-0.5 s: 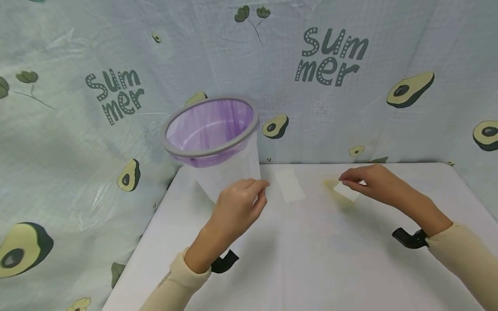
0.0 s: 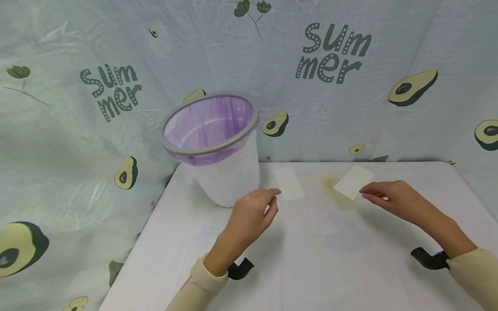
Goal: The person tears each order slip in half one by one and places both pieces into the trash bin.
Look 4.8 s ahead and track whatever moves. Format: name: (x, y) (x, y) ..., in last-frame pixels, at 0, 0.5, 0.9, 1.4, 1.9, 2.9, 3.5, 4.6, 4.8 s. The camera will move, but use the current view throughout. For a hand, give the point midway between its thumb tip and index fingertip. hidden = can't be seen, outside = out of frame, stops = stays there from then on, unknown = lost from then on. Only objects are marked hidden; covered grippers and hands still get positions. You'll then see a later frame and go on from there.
left hand: (273, 198) (290, 210) (301, 216) (312, 214) (325, 207) (347, 191) (348, 186) (349, 176) (345, 176)
right hand: (360, 198) (369, 200) (372, 203) (375, 200) (368, 194) (360, 178) (361, 177) (355, 181) (354, 179)

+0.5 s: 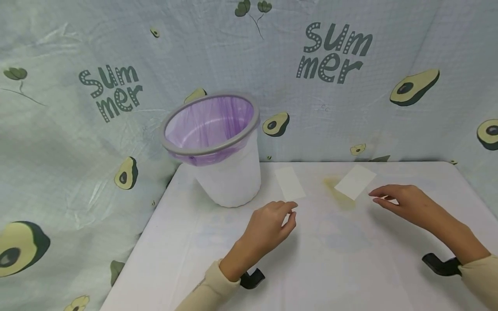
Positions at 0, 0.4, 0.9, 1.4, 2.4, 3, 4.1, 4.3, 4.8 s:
left hand: (291, 210) (302, 216) (313, 215) (326, 208) (348, 191) (349, 186) (350, 176) (346, 176) (347, 173)
right hand: (371, 200) (373, 203) (376, 200) (369, 194) (361, 178) (362, 177) (357, 181) (355, 179) (354, 177)

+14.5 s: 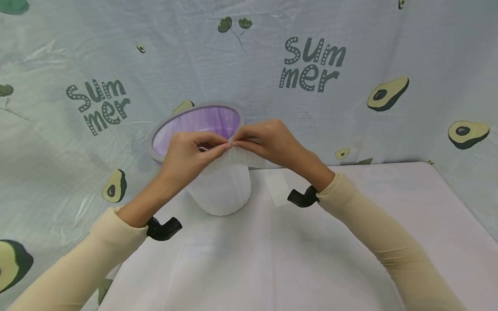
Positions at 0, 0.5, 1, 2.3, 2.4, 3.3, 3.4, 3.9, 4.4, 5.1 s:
white paper order slip: (233, 156) (224, 151) (219, 146) (227, 138) (226, 138) (231, 122) (229, 121) (220, 116) (212, 117) (216, 121)
torn white paper slip half: hidden hidden hidden (192, 139) (191, 139) (164, 128) (164, 126) (167, 118) (172, 115) (174, 122)
left hand: (226, 146) (218, 136) (213, 130) (196, 118) (194, 118) (166, 104) (166, 104) (172, 98) (181, 97) (189, 107)
right hand: (231, 146) (226, 139) (221, 133) (223, 124) (224, 125) (228, 106) (225, 104) (209, 98) (200, 103) (204, 109)

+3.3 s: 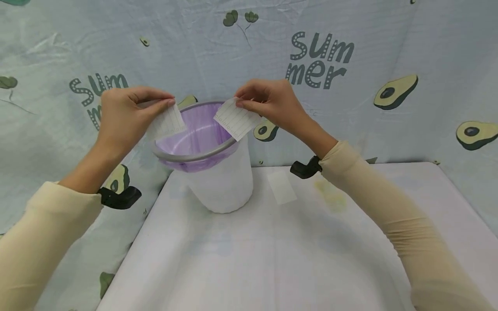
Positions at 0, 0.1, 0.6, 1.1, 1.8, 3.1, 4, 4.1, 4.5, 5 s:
white paper order slip: (236, 118) (234, 117) (224, 112) (216, 113) (220, 117) hidden hidden hidden hidden hidden
torn white paper slip half: (167, 123) (168, 121) (170, 113) (175, 110) (178, 117) hidden hidden hidden hidden hidden
left hand: (170, 99) (170, 98) (176, 93) (185, 91) (193, 103) (221, 134) (248, 210) (250, 209) (261, 206) (272, 202)
right hand: (233, 102) (229, 100) (213, 93) (204, 98) (208, 105) (248, 134) (290, 184) (292, 185) (308, 185) (304, 187)

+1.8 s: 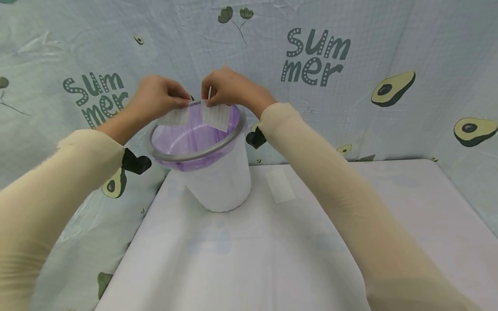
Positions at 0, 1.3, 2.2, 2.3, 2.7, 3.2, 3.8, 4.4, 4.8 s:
left hand: (188, 101) (216, 133) (244, 208) (246, 207) (257, 204) (269, 200) (274, 189) (279, 186) (277, 185)
right hand: (203, 103) (243, 133) (286, 182) (288, 183) (304, 182) (300, 185) (298, 186) (295, 184) (289, 182)

